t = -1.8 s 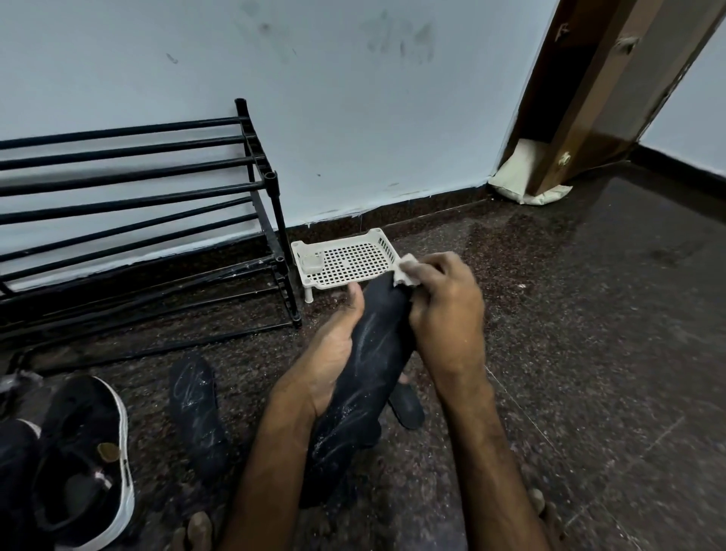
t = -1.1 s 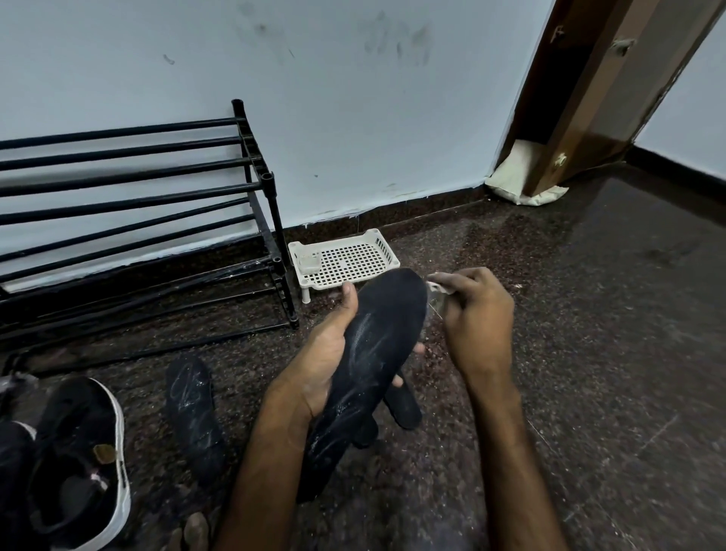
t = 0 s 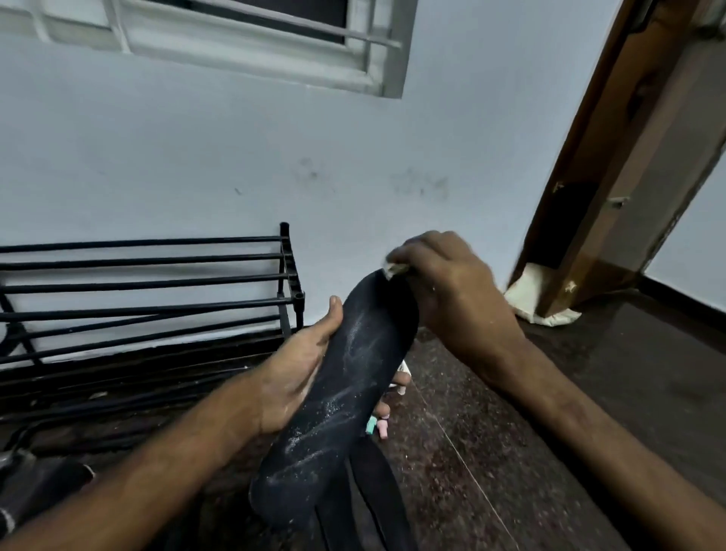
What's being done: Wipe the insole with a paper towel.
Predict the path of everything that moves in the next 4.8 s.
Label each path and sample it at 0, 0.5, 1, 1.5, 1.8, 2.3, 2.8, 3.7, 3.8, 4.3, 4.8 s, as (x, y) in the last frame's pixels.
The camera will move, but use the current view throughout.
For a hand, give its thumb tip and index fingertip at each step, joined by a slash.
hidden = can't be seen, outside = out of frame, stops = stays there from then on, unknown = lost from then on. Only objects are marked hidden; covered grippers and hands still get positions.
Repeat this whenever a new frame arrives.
black insole: (343, 392) (279, 408) (270, 406) (256, 400) (271, 412) (272, 419) (269, 421) (267, 433) (273, 439) (272, 435) (280, 439)
crumpled white paper towel: (395, 269) (325, 339) (314, 358) (319, 374) (364, 301) (374, 337) (384, 333) (334, 333) (302, 348) (315, 337) (315, 338)
left hand: (341, 294)/(405, 344) (290, 310)/(348, 340) (280, 311)/(335, 350) (270, 307)/(322, 353) (277, 323)/(332, 366) (276, 329)/(330, 374) (273, 329)/(328, 374) (280, 334)/(330, 380) (289, 338)/(335, 389) (283, 336)/(337, 381) (289, 342)/(344, 385)
right hand: (407, 276)/(390, 261) (346, 383)/(320, 340) (331, 375)/(312, 350) (346, 379)/(320, 373) (373, 307)/(359, 289) (365, 331)/(370, 324) (394, 319)/(392, 290) (344, 327)/(346, 316) (310, 344)/(313, 336) (317, 347)/(322, 337) (322, 351)/(321, 333)

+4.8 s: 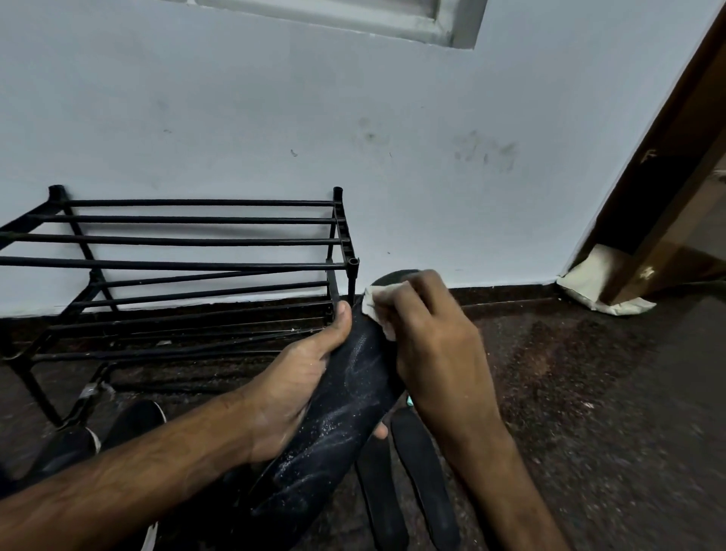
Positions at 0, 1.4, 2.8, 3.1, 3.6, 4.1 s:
black insole: (343, 400) (326, 403) (340, 411) (338, 418) (338, 409) (338, 390)
crumpled white paper towel: (379, 302) (346, 324) (383, 318) (364, 320) (388, 313) (401, 306)
left hand: (354, 303)/(410, 352) (311, 299)/(386, 329) (342, 316)/(410, 381) (345, 320)/(408, 380) (340, 315)/(407, 375) (329, 304)/(399, 352)
right hand: (385, 316)/(385, 297) (345, 340)/(334, 316) (392, 319)/(397, 297) (379, 325)/(381, 300) (406, 316)/(399, 297) (417, 310)/(412, 291)

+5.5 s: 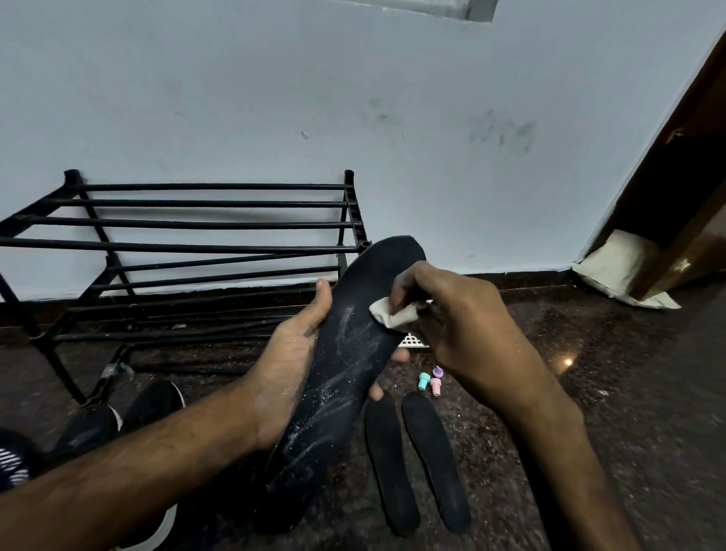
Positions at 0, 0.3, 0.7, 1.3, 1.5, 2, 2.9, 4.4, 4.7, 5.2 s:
black insole: (340, 366) (340, 367) (344, 378) (337, 375) (343, 383) (344, 378) (337, 360) (349, 359) stops
crumpled white paper towel: (392, 314) (385, 313) (409, 287) (384, 319) (446, 281) (413, 286) (450, 299) (376, 312) (368, 308) (349, 306)
left hand: (338, 273)/(410, 316) (337, 275)/(409, 317) (351, 281)/(421, 326) (343, 279)/(410, 320) (350, 291)/(419, 337) (350, 287)/(417, 339) (323, 275)/(397, 312) (351, 291)/(408, 341) (351, 302)/(403, 359) (350, 302)/(401, 363)
right hand: (403, 319)/(395, 303) (396, 319)/(390, 303) (422, 293)/(420, 274) (406, 319)/(391, 307) (455, 282)/(453, 265) (427, 293)/(422, 264) (451, 295)/(454, 277) (392, 335)/(383, 311) (381, 321)/(368, 300) (367, 319)/(351, 302)

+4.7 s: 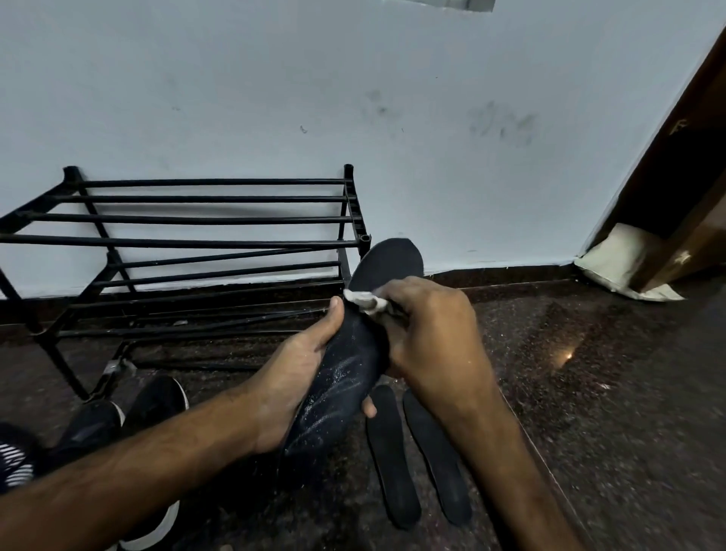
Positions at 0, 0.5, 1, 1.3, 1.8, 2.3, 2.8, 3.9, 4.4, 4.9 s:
black insole: (351, 359) (349, 356) (356, 352) (351, 344) (359, 349) (351, 344) (348, 359) (353, 354) (348, 348) (358, 359)
crumpled white paper towel: (366, 301) (347, 300) (382, 299) (369, 290) (391, 290) (381, 308) (351, 302) (367, 294) (398, 300) (398, 286)
left hand: (348, 294)/(401, 352) (348, 295)/(399, 355) (341, 293)/(398, 349) (339, 287)/(391, 344) (348, 293)/(402, 337) (338, 290)/(393, 333) (350, 303)/(398, 345) (349, 301)/(394, 351) (339, 291)/(385, 294) (351, 305)/(398, 329)
right hand: (380, 314)/(366, 293) (365, 312)/(350, 295) (387, 311)/(381, 296) (376, 306)/(371, 289) (394, 302)/(388, 289) (390, 314)/(380, 303) (360, 312)/(348, 295) (378, 308)/(366, 285) (410, 314)/(394, 299) (417, 304)/(399, 283)

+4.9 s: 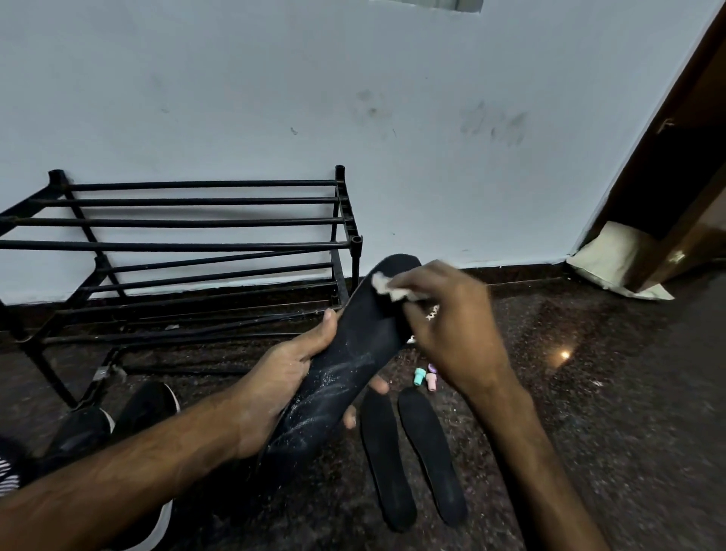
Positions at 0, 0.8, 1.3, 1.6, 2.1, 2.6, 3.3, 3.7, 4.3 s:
black insole: (348, 361) (350, 360) (347, 354) (348, 340) (350, 331) (353, 339) (351, 372) (344, 380) (351, 379)
crumpled white paper towel: (389, 287) (421, 277) (459, 287) (433, 296) (430, 287) (445, 272) (356, 330) (334, 339) (369, 361)
left hand: (341, 308)/(389, 331) (341, 308)/(394, 334) (336, 304)/(389, 337) (333, 295)/(386, 336) (333, 300)/(378, 325) (324, 317)/(376, 334) (330, 360)/(381, 360) (348, 354)/(385, 364) (327, 365)/(368, 363)
right hand: (408, 304)/(390, 284) (435, 292)/(419, 273) (459, 294)/(451, 279) (419, 293)/(413, 284) (418, 281)/(414, 271) (432, 283)/(442, 257) (363, 343)/(354, 327) (348, 353)/(333, 339) (389, 362)/(369, 358)

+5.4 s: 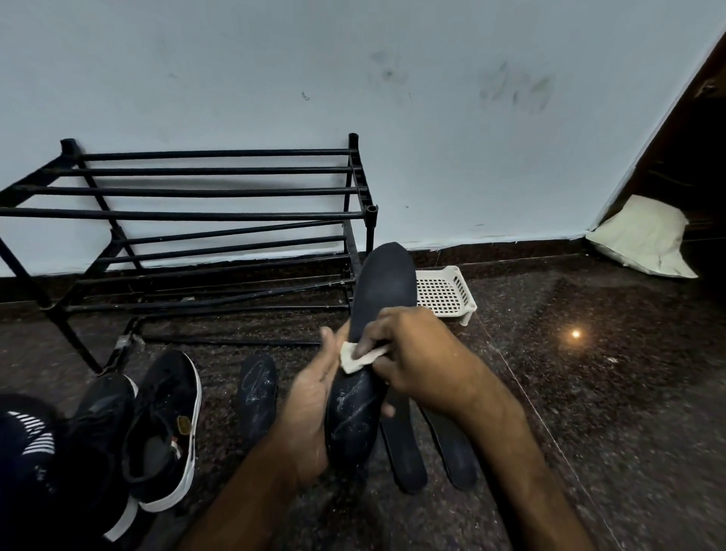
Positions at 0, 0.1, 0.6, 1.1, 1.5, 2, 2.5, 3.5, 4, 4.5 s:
black insole: (365, 354) (374, 355) (372, 350) (371, 365) (361, 348) (364, 350) (367, 354) (299, 322) (298, 299) (298, 284)
crumpled white paper towel: (357, 357) (385, 332) (396, 307) (395, 329) (367, 317) (391, 306) (416, 286) (363, 361) (365, 337) (360, 356)
left hand: (336, 326)/(384, 317) (355, 335)/(390, 323) (355, 337)/(384, 328) (357, 338)/(390, 339) (342, 317)/(404, 333) (343, 323)/(408, 349) (341, 321)/(410, 349) (269, 310)/(338, 296) (280, 303)/(342, 292) (285, 304)/(348, 293)
right hand: (377, 358)/(351, 354) (400, 332)/(381, 325) (416, 317)/(396, 308) (415, 335)/(390, 327) (384, 329)/(368, 314) (405, 310)/(390, 298) (417, 296)/(407, 276) (344, 360)/(352, 359) (363, 339)/(357, 318) (350, 370)/(354, 347)

